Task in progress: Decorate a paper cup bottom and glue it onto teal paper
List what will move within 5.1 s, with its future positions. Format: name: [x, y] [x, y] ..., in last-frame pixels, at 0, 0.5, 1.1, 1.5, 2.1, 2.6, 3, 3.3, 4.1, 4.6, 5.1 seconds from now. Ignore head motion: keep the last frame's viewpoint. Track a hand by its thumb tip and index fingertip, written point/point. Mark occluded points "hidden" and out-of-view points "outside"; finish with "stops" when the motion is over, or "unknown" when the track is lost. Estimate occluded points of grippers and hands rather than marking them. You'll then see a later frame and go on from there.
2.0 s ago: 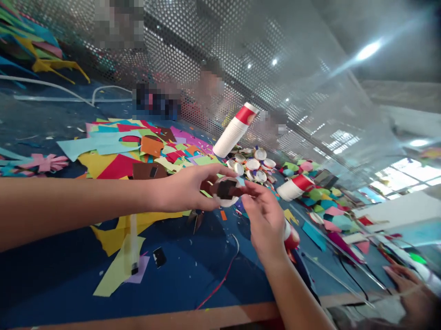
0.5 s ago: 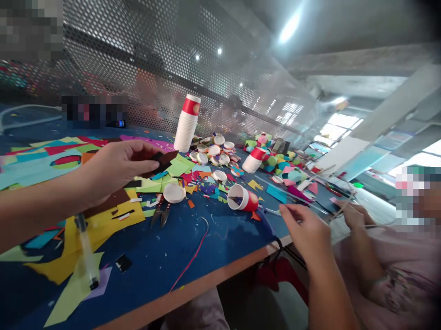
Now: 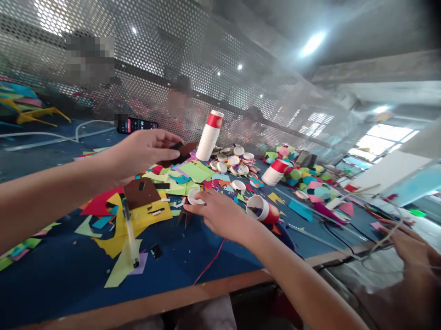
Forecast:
brown and black paper cutout: [181, 152] [176, 175] [165, 175] [169, 177] [162, 181] [165, 195] [164, 199] [164, 200] [165, 206] [165, 206] [168, 206]
small dark snips: [185, 217] [201, 189] [187, 186] [187, 191] [185, 190] [186, 196] [186, 198] [185, 198] [183, 203] [181, 203] [179, 204]
left hand: [181, 153]/[183, 144] [177, 177]/[176, 168] [165, 176]/[158, 167] [166, 178]/[163, 167] [165, 184]/[163, 173] [164, 189]/[159, 187] [164, 189]/[161, 193] [164, 187]/[163, 193] [163, 198]/[168, 198] [165, 199]/[173, 184] [167, 201]/[174, 179]
right hand: [203, 212]/[187, 209] [203, 186]/[202, 181] [190, 192]/[188, 192] [188, 195]/[190, 194] [189, 194]/[191, 202] [188, 201]/[188, 207] [187, 203]/[188, 208] [186, 204]/[187, 211] [183, 206]/[187, 214] stops

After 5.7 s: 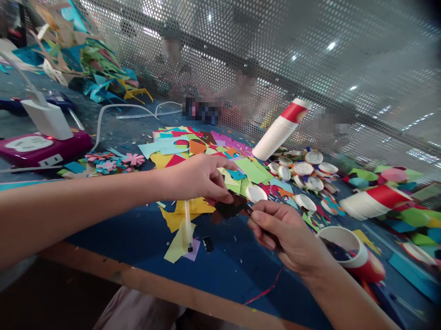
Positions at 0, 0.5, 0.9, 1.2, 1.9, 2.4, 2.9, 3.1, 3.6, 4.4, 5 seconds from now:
brown and black paper cutout: [229, 206] [230, 211] [230, 212] [231, 210] [230, 209] [233, 208] [234, 209] [235, 208] [231, 191] [288, 182] [280, 190]
small dark snips: [249, 209] [248, 214] [248, 214] [250, 212] [249, 213] [250, 215] [250, 217] [253, 221] [278, 198] [295, 213] hidden
left hand: [230, 200]/[240, 172] [232, 207]/[236, 168] [233, 207]/[235, 167] [239, 206]/[241, 184] [234, 209]/[224, 218] [236, 211]/[223, 220] [238, 212]/[224, 221] [238, 211]/[223, 220] [233, 198]/[236, 189] [281, 190]/[276, 163] [246, 200]/[266, 165]
right hand: [248, 211]/[252, 222] [246, 214]/[251, 225] [248, 214]/[249, 222] [249, 212]/[252, 220] [246, 209]/[253, 221] [244, 208]/[249, 220] [245, 207]/[247, 220] [245, 205]/[249, 220] [271, 188]/[268, 191] [297, 183]/[297, 188] [288, 187]/[293, 188]

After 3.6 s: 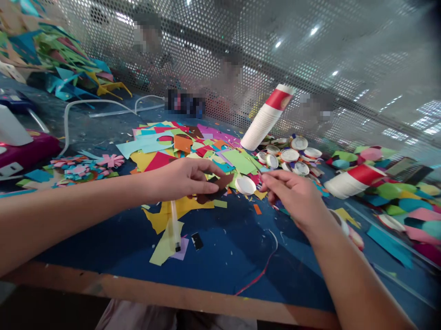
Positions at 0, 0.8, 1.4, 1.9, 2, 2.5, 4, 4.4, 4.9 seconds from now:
white paper cup bottom: [245, 185] [245, 185] [236, 181] [216, 181] [217, 182] [223, 182] [227, 193] stops
brown and black paper cutout: [217, 184] [273, 170] [267, 179] [235, 174] [227, 176] [226, 176] [226, 188] stops
small dark snips: [265, 186] [280, 200] hidden hidden hidden hidden hidden hidden hidden
left hand: [219, 191]/[222, 182] [266, 178]/[261, 152] [235, 191]/[252, 155] [233, 195]/[222, 143] [233, 196]/[222, 141] [231, 189]/[224, 144] [225, 205]/[239, 157] [229, 203]/[238, 157] [233, 180]/[232, 178]
right hand: [257, 177]/[255, 181] [280, 170]/[282, 175] [274, 175]/[278, 176] [243, 179]/[244, 183] [235, 181]/[238, 186] [234, 180]/[240, 173] [231, 182]/[231, 186] [232, 182]/[232, 184] [225, 189]/[229, 188]

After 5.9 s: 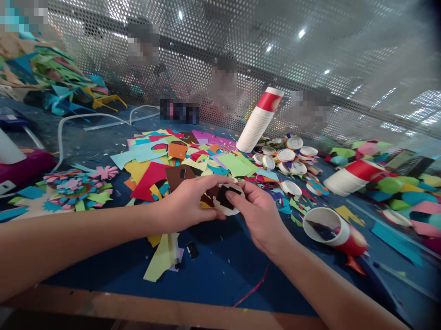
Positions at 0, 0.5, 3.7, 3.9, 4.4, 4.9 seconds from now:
white paper cup bottom: [229, 200] [230, 202] hidden hidden [236, 210] [237, 214]
brown and black paper cutout: [225, 195] [227, 197] hidden hidden [227, 201] [235, 208]
left hand: [223, 214]/[234, 184] [225, 216]/[235, 185] [242, 221]/[226, 201] [241, 228]/[237, 197] [236, 210]/[244, 190] [229, 209]/[239, 193]
right hand: [224, 190]/[224, 189] [226, 192]/[225, 190] [224, 190]/[225, 204] [222, 192]/[234, 208] [230, 197]/[233, 197] [229, 203]/[229, 203]

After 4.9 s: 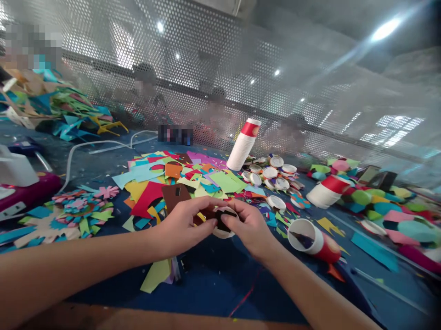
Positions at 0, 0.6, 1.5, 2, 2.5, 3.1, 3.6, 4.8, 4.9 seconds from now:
white paper cup bottom: [224, 225] [223, 228] [222, 244] stops
brown and black paper cutout: [220, 218] [221, 222] [221, 238] [227, 242] stops
light green paper scrap: [227, 182] [227, 182] [227, 182] [227, 182] [227, 182] [227, 182] [227, 182] [206, 187] [206, 183]
left hand: [218, 221]/[227, 207] [220, 222]/[223, 209] [210, 233]/[212, 231] [218, 261]/[232, 248] [219, 266]/[226, 253] [218, 268]/[231, 253] [217, 266]/[233, 248] [174, 175]/[174, 169] [173, 173]/[172, 167]
right hand: [218, 216]/[218, 216] [215, 219]/[227, 222] [220, 236]/[226, 228] [252, 212]/[240, 217] [242, 240]/[234, 251] [225, 185]/[226, 179] [227, 177]/[231, 172] [204, 195]/[204, 187] [206, 192]/[207, 184]

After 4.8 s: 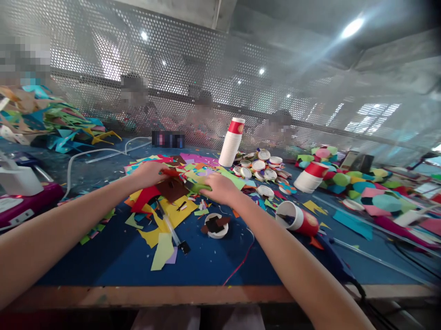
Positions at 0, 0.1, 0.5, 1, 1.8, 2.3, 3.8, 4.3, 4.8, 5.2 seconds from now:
orange paper scrap: [170, 172] [172, 169] [171, 162] [164, 152] [165, 156] [158, 165] stops
light green paper scrap: [200, 183] [199, 180] [215, 165] [222, 170] [231, 176] [228, 178] hidden hidden hidden hidden
teal paper sheet: hidden hidden hidden hidden hidden hidden [206, 171] [208, 160] [216, 139] [227, 168]
left hand: [169, 176]/[168, 170] [168, 173]/[167, 168] [168, 163]/[164, 160] [155, 151]/[152, 151] [163, 156]/[161, 155] [148, 171]/[148, 165] [147, 169]/[146, 164] [145, 172]/[144, 167] [149, 161]/[148, 157] [157, 145]/[157, 145]
right hand: [198, 191]/[198, 184] [200, 188]/[200, 181] [218, 164]/[219, 159] unknown

